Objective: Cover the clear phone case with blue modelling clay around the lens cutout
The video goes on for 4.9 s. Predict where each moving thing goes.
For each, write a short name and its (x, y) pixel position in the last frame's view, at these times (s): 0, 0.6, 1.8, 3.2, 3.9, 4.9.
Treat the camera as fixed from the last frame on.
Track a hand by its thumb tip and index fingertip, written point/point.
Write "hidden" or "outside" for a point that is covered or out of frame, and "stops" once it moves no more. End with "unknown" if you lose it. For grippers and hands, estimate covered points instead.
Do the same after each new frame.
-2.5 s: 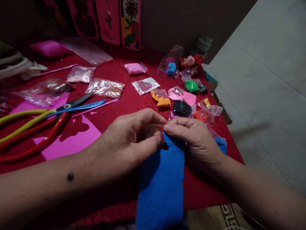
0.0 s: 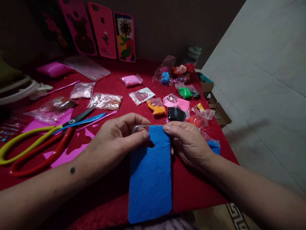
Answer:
clear phone case covered with blue clay: (151, 172) (150, 172) (153, 174) (151, 172) (145, 166) (145, 167)
left hand: (157, 131)/(152, 129) (156, 130)/(152, 128) (154, 137)/(162, 120) (156, 128)/(155, 123) (151, 126)/(151, 121) (151, 126)/(151, 124)
right hand: (160, 126)/(166, 137) (166, 123)/(168, 137) (164, 126)/(163, 131) (157, 138)/(158, 143) (160, 131)/(157, 136) (160, 123)/(161, 141)

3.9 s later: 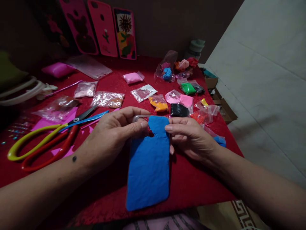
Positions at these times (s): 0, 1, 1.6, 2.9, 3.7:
left hand: (154, 122)/(153, 117) (154, 122)/(154, 120) (151, 122)/(151, 117) (152, 122)/(149, 116) (158, 130)/(155, 116)
right hand: (163, 127)/(160, 132) (163, 119)/(165, 138) (163, 128)/(166, 135) (159, 131)/(167, 141) (159, 129)/(156, 132)

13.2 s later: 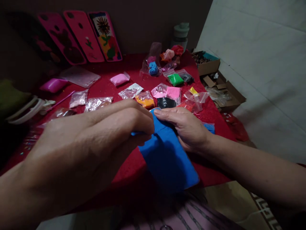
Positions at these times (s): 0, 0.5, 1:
right hand: (153, 113)/(157, 123) (153, 110)/(155, 118) (155, 109)/(153, 116)

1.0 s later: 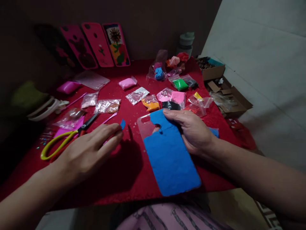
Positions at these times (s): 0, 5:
clear phone case covered with blue clay: (167, 152) (157, 152)
right hand: (161, 112)/(160, 118) (145, 140)/(141, 140)

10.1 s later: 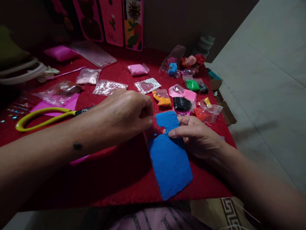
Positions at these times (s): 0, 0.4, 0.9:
clear phone case covered with blue clay: (169, 155) (169, 153) (165, 140)
left hand: (144, 118)/(147, 121) (143, 117)/(146, 121) (160, 109)/(161, 116)
right hand: (167, 136)/(164, 130) (162, 133)/(165, 132) (167, 124)/(166, 120)

